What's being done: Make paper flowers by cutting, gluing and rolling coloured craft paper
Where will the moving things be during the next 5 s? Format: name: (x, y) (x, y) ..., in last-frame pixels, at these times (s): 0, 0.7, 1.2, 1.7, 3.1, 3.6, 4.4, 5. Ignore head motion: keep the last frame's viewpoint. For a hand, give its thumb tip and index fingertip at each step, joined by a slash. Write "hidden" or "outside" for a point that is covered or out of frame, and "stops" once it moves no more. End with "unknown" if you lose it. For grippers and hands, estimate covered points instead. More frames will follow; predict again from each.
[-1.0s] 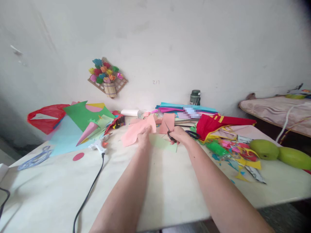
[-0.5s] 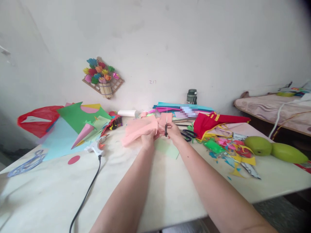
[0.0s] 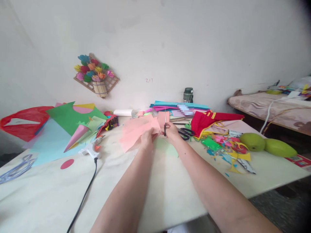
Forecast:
large pink paper sheet: (139, 132) (135, 130) (132, 132) hidden (136, 132) stops
black-handled scissors: (165, 127) (168, 131) (163, 134) (179, 119) (161, 136) stops
light green paper strip: (164, 146) (164, 146) (161, 140) (175, 121) (175, 124) stops
left hand: (154, 129)/(154, 129) (142, 124)/(141, 123) (138, 124)/(138, 123) unknown
right hand: (160, 129)/(163, 125) (162, 133)/(165, 131) (166, 140)/(164, 137) (180, 122)/(183, 118) (153, 133)/(157, 140) stops

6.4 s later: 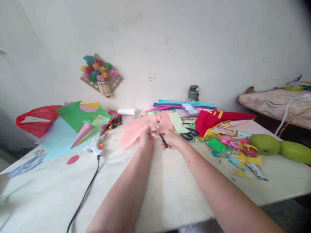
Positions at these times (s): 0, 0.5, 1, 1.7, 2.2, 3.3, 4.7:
black-handled scissors: (161, 136) (162, 135) (162, 135) (163, 134) (163, 135) (167, 139) (162, 134)
right hand: (152, 134)/(157, 140) (154, 130)/(158, 139) (153, 131)/(158, 139) (155, 129)/(159, 138) (155, 129)/(159, 138) (157, 141)/(161, 141) (152, 130)/(157, 138)

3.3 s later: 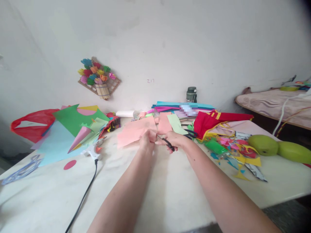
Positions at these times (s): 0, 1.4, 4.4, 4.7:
black-handled scissors: (166, 142) (160, 137) stops
right hand: (155, 144)/(160, 144) (151, 132)/(155, 140) (149, 136)/(154, 143) (150, 135)/(154, 140)

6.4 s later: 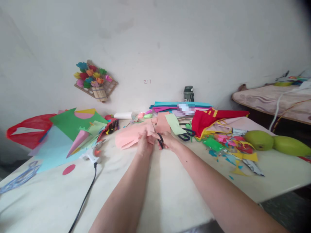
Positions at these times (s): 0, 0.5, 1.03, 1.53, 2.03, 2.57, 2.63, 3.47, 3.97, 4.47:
right hand: (150, 132)/(156, 139) (152, 131)/(156, 138) (151, 132)/(157, 138) (149, 136)/(154, 138) (147, 140)/(154, 141) (148, 137)/(154, 140) (148, 137)/(154, 140) (149, 136)/(154, 136) (148, 137)/(155, 133) (148, 143)/(154, 137)

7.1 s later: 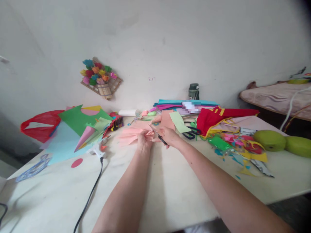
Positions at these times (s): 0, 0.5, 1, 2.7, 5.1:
right hand: (153, 139)/(158, 130) (154, 140)/(158, 131) (153, 136)/(161, 125) (155, 134)/(161, 127) (156, 131)/(163, 124)

